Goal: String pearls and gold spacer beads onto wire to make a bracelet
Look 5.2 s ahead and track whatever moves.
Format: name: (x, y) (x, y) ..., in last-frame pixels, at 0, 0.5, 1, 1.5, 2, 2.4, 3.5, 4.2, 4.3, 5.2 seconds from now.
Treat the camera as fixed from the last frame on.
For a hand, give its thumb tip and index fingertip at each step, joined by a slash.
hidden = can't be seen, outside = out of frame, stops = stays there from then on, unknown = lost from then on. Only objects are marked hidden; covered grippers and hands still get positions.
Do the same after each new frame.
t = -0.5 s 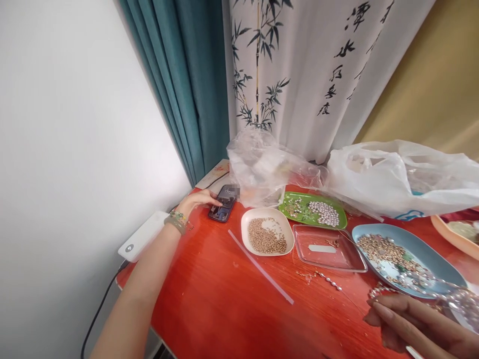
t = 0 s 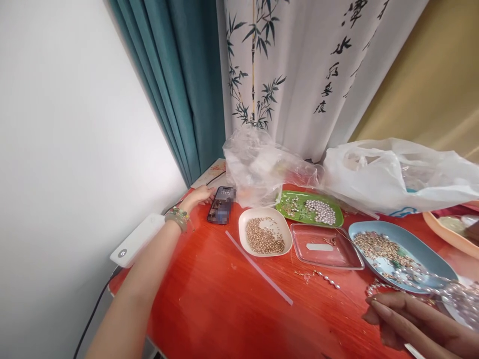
wire strand strung with pearls: hidden (331, 278) (349, 281) (365, 287) (390, 298) (418, 329) (396, 275) (364, 266) (369, 267) (377, 271)
left hand: (218, 188)/(216, 186) (332, 233)/(329, 222) (405, 260)/(392, 257) (395, 259)/(388, 259) (430, 304)/(418, 301) (409, 311)/(398, 305) (390, 255)/(383, 256) (370, 258)/(361, 256) (372, 255)/(360, 253) (379, 255)/(377, 258)

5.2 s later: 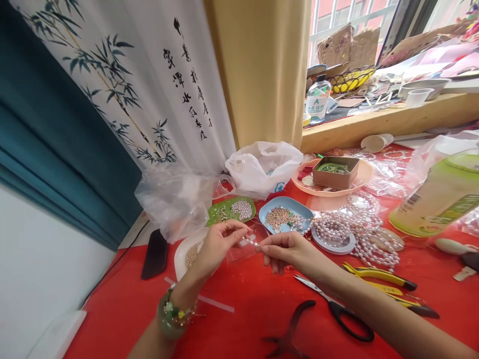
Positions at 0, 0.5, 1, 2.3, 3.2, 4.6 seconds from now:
wire strand strung with pearls: (251, 242) (251, 248) (244, 246) (242, 249) (247, 250) (250, 246)
left hand: (248, 230)/(251, 232) (258, 250)/(263, 246) (251, 247)/(256, 249) (254, 250)/(258, 251) (261, 257)/(266, 242) (255, 249)/(254, 246)
right hand: (259, 247)/(260, 259) (263, 250)/(263, 263) (267, 251)/(260, 262) (272, 258)/(262, 267) (268, 255)/(264, 269) (267, 257)/(265, 269)

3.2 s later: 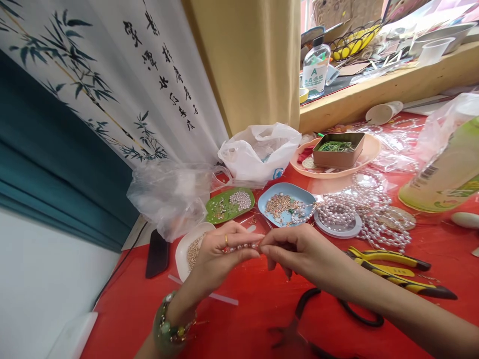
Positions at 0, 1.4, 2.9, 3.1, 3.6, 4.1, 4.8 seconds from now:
wire strand strung with pearls: (243, 246) (246, 241) (249, 233) (241, 238) (240, 254) (250, 262) (264, 249)
left hand: (258, 253)/(262, 237) (252, 244)/(251, 241) (234, 221)/(253, 222) (240, 222)/(258, 234) (247, 236)/(265, 244) (258, 249)/(272, 246) (215, 213)/(219, 210)
right hand: (266, 249)/(263, 265) (265, 251)/(263, 265) (261, 236)/(259, 253) (266, 220)/(263, 230) (251, 208)/(248, 212) (298, 173)/(295, 169) (277, 193)/(280, 201)

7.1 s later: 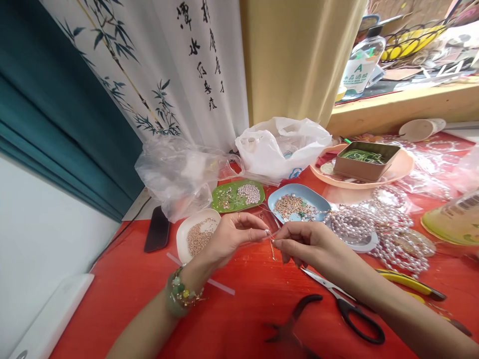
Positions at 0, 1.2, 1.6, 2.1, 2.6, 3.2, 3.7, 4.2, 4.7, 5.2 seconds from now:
gold spacer bead: hidden hidden hidden hidden (229, 218) (267, 236) (270, 238) (269, 237) stops
left hand: (269, 235)/(267, 232) (264, 231)/(261, 237) (213, 224)/(215, 224) (217, 238)/(216, 239) (227, 220)/(230, 221) (261, 236)/(265, 236) (262, 239)/(267, 241) (260, 238)/(268, 238) stops
right hand: (278, 243)/(276, 253) (279, 247)/(278, 254) (278, 243)/(281, 251) (275, 244)/(278, 252) (274, 244)/(277, 254) (276, 252)/(278, 262) (282, 257)/(281, 265) (277, 252)/(274, 259) (268, 244)/(268, 254) (268, 246)/(269, 256)

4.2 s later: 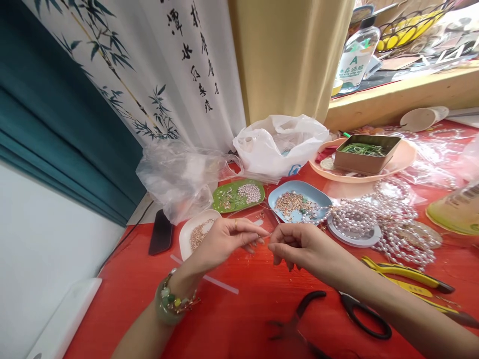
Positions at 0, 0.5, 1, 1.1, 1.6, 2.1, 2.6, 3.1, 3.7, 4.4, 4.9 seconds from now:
wire strand strung with pearls: (271, 239) (269, 239) (268, 240) (268, 240) (268, 241) (266, 240) (268, 241) (269, 244) (265, 241) (260, 255) (261, 256)
gold spacer bead: (268, 234) (266, 232) (267, 233) (266, 233) (267, 235) (260, 229) (259, 229) (260, 230) hidden hidden hidden
left hand: (259, 236)/(267, 236) (258, 234)/(265, 233) (259, 235)/(267, 234) (259, 235)/(267, 233) (260, 237)/(266, 235) (257, 230)/(262, 229) (258, 228)/(256, 226) (259, 232)/(259, 229) (262, 235)/(263, 226) outside (217, 294)/(218, 300)
right hand: (277, 249)/(274, 257) (267, 242)/(268, 251) (268, 244)/(269, 254) (268, 243)/(269, 253) (266, 242)/(269, 252) (266, 238)/(268, 249) (269, 239)/(272, 251) (274, 247)/(275, 256) (267, 244)/(270, 254) (256, 245)/(263, 256) (259, 243)/(266, 256)

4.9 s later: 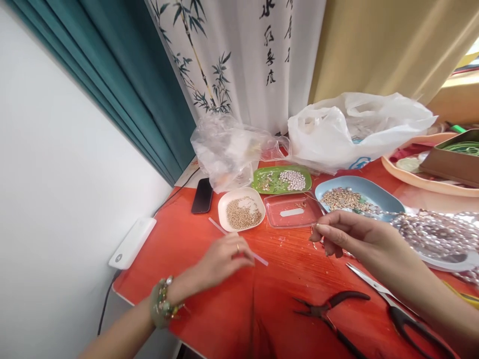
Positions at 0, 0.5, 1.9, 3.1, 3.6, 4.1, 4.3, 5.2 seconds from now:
wire strand strung with pearls: (314, 239) (328, 237) (333, 230) (333, 234) (331, 233) (333, 233) (334, 236) (345, 234)
small white pearl: hidden hidden (319, 204) (318, 208) (318, 208) (323, 215) (324, 218) hidden
left hand: (254, 260)/(253, 265) (263, 187)/(268, 188) (320, 207)/(314, 202) (320, 210)/(315, 206) (321, 212)/(316, 206) (324, 218)/(318, 210) (321, 212)/(316, 213) (311, 257)/(317, 265)
right hand: (317, 226)/(318, 241) (330, 216)/(330, 231) (331, 215)/(337, 229) (330, 221)/(336, 231) (329, 224)/(335, 232) (327, 219)/(328, 228) (328, 217)/(325, 228) (348, 211)/(341, 214)

